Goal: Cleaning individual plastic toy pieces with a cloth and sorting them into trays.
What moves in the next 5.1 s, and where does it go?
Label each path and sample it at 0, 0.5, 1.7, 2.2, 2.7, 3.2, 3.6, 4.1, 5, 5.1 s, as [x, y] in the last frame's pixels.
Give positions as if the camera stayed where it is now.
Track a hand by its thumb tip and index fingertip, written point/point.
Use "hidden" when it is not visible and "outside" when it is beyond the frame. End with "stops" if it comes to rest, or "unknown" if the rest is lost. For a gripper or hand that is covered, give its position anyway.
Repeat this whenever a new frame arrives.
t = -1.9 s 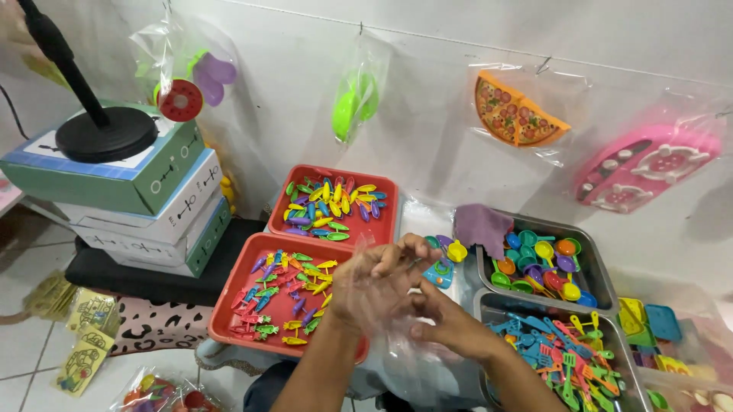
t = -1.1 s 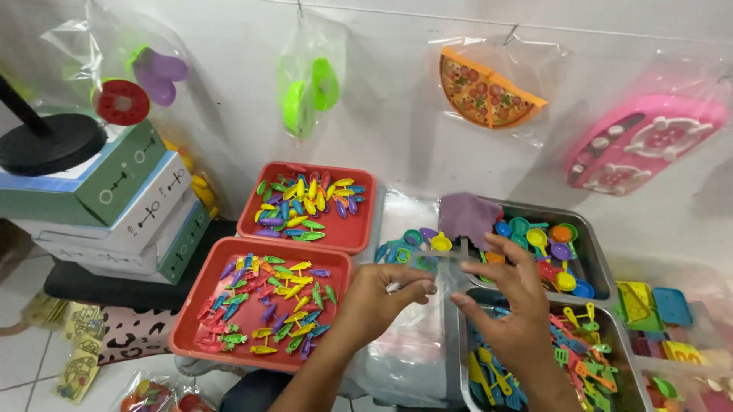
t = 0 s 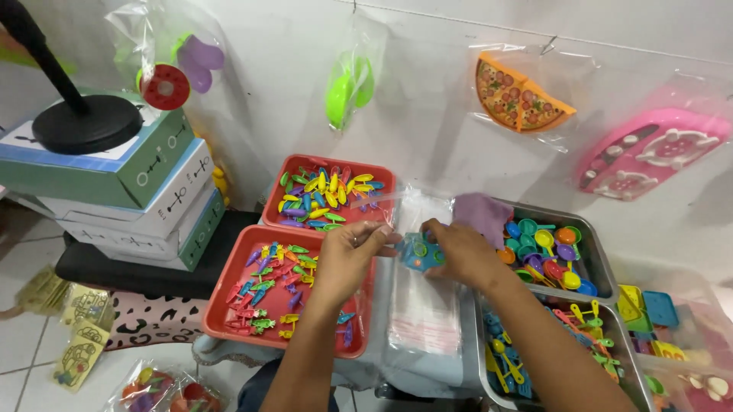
clear plastic bag: [378, 275] [391, 274] [464, 312] [459, 318] [462, 316] [461, 316] [459, 313] [459, 312] [466, 314] [466, 313]
blue toy stove: [421, 253] [449, 230] [516, 254] [493, 258] [500, 249] [490, 262] [488, 265] [487, 266] [484, 281] [484, 281]
left hand: [386, 231]/[393, 225] [394, 235]/[399, 230] [477, 301]/[478, 292] [477, 303]/[480, 300] [475, 303]/[478, 294] [474, 297]/[477, 292] [473, 294]/[477, 293] [475, 290]/[478, 290] [472, 297]/[477, 297] [472, 295]/[476, 297]
right hand: [433, 276]/[426, 233] [453, 251]/[448, 216] [520, 278]/[529, 238] [502, 277]/[508, 237] [510, 266]/[515, 232] [500, 276]/[499, 238] [496, 277]/[492, 247] [498, 274]/[494, 247] [492, 285]/[486, 264] [488, 291]/[482, 268]

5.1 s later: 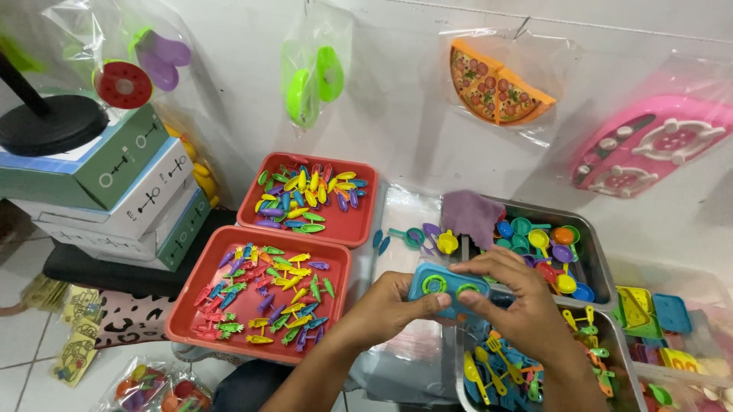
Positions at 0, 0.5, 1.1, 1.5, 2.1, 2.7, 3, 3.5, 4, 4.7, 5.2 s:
clear plastic bag: [438, 323] [440, 318] [447, 306] [463, 302] [463, 293] [461, 289] [459, 289] [424, 277] [394, 291] [389, 297] [390, 304]
blue toy stove: [450, 290] [446, 292] [456, 286] [466, 293] [461, 289] [454, 297] [448, 310] [422, 311] [390, 330] [387, 337] [388, 340]
purple toy utensil set: [431, 237] [431, 237] [431, 237] [431, 237] [431, 237] [431, 237] [431, 237] hidden hidden [421, 236] [433, 270]
left hand: [443, 303]/[450, 305] [441, 297]/[442, 301] [446, 323]/[452, 298] [446, 320]/[456, 313] [442, 310]/[453, 306] [445, 322]/[453, 313] [444, 321]/[453, 303] [423, 277]/[436, 263] [393, 246]/[405, 233] [389, 243]/[396, 236] [386, 245]/[406, 250]
right hand: [460, 300]/[455, 273] [452, 302]/[446, 282] [471, 285]/[465, 275] [485, 287]/[504, 228] [493, 275]/[489, 245] [486, 282]/[483, 255] [488, 283]/[487, 274] [449, 325]/[438, 276] [460, 328]/[447, 309] [438, 247]/[440, 239] [478, 270]/[478, 247]

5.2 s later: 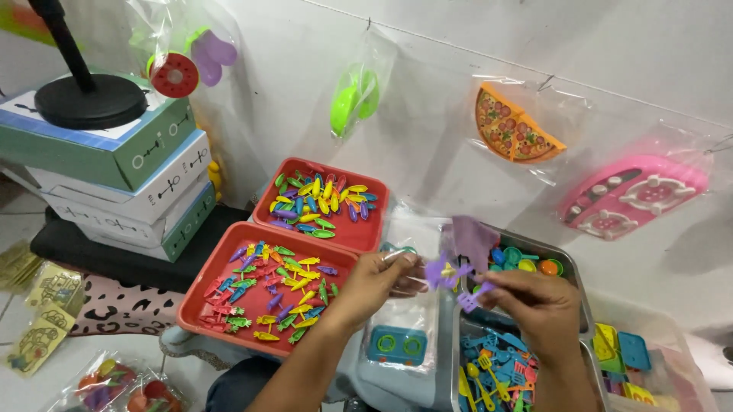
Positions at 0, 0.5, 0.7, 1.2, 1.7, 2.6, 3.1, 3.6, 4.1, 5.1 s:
clear plastic bag: [403, 311] [412, 315] [412, 314] [419, 315] [438, 319] [456, 325] [457, 322] [457, 322] [453, 321] [448, 328]
blue toy stove: [399, 346] [407, 349] [405, 345] [410, 343] [426, 346] [441, 350] [439, 351] [437, 351] [435, 350] [428, 350]
purple toy utensil set: [456, 283] [442, 295] [438, 292] [448, 299] [516, 288] [497, 294] [489, 291] [481, 290] [474, 294] [468, 306]
left hand: [407, 256]/[421, 263] [428, 281]/[433, 273] [429, 287]/[430, 268] [441, 295]/[445, 278] [458, 305]/[465, 293] [471, 331]/[474, 315] [471, 334]/[473, 317] [469, 333]/[469, 319] [467, 333]/[467, 322] [463, 314]/[460, 315]
right hand: [490, 288]/[492, 268] [475, 301]/[473, 285] [474, 307]/[465, 276] [467, 298]/[464, 282] [543, 291]/[550, 277] [519, 296]/[531, 276] [510, 293]/[516, 268] [505, 291]/[510, 269] [498, 295]/[502, 275] [486, 302]/[482, 284]

